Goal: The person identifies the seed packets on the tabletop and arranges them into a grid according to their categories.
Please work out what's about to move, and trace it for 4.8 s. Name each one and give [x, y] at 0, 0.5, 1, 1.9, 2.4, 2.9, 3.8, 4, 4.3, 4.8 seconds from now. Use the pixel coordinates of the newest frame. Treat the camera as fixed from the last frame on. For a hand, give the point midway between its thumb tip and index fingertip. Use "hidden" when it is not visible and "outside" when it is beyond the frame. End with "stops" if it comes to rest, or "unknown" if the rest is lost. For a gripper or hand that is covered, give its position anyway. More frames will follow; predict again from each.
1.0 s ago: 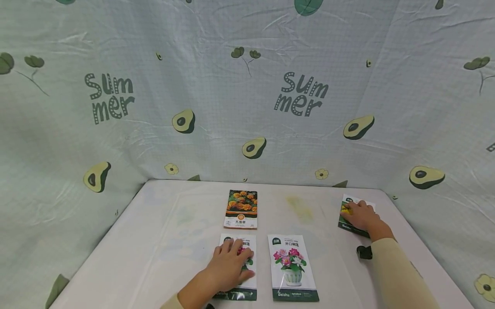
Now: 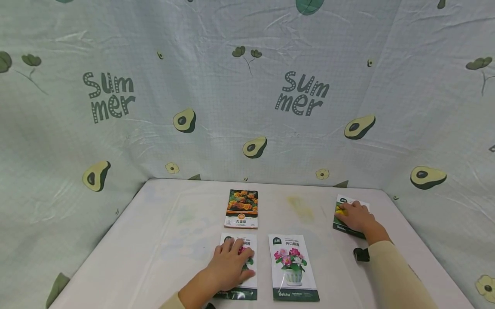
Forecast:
yellow marigold seed packet: [352, 216] [349, 217] [344, 217] [338, 217] [336, 217] [332, 215] [326, 214] [325, 214] [323, 214] [320, 213]
right hand: [336, 212] [333, 212] [329, 212] [322, 213] [319, 213] [315, 212] [309, 211] [308, 211] stops

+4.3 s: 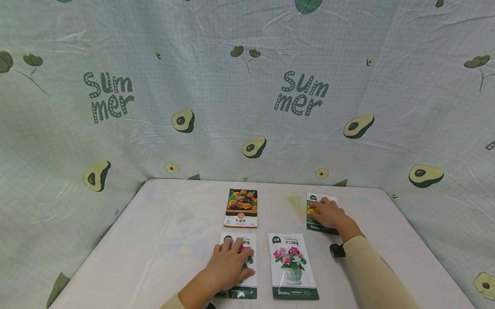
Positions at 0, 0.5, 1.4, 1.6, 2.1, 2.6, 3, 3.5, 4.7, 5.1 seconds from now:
yellow marigold seed packet: [323, 213] [319, 212] [314, 211] [312, 211] [309, 210] [305, 210] [303, 210] [298, 210] [290, 210] [288, 210]
right hand: [306, 210] [304, 210] [297, 209] [296, 209] [292, 209] [289, 209] [287, 209] [283, 209] [275, 209] [273, 209]

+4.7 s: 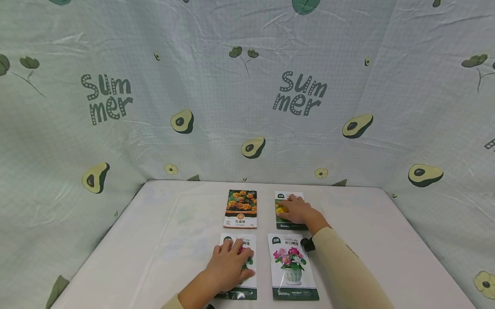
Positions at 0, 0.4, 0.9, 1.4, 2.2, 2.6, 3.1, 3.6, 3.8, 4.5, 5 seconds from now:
right hand: [275, 209] [272, 209] [270, 209] [269, 209] [267, 209] [267, 209] [266, 209] [266, 209] [266, 209] [267, 210] [269, 234]

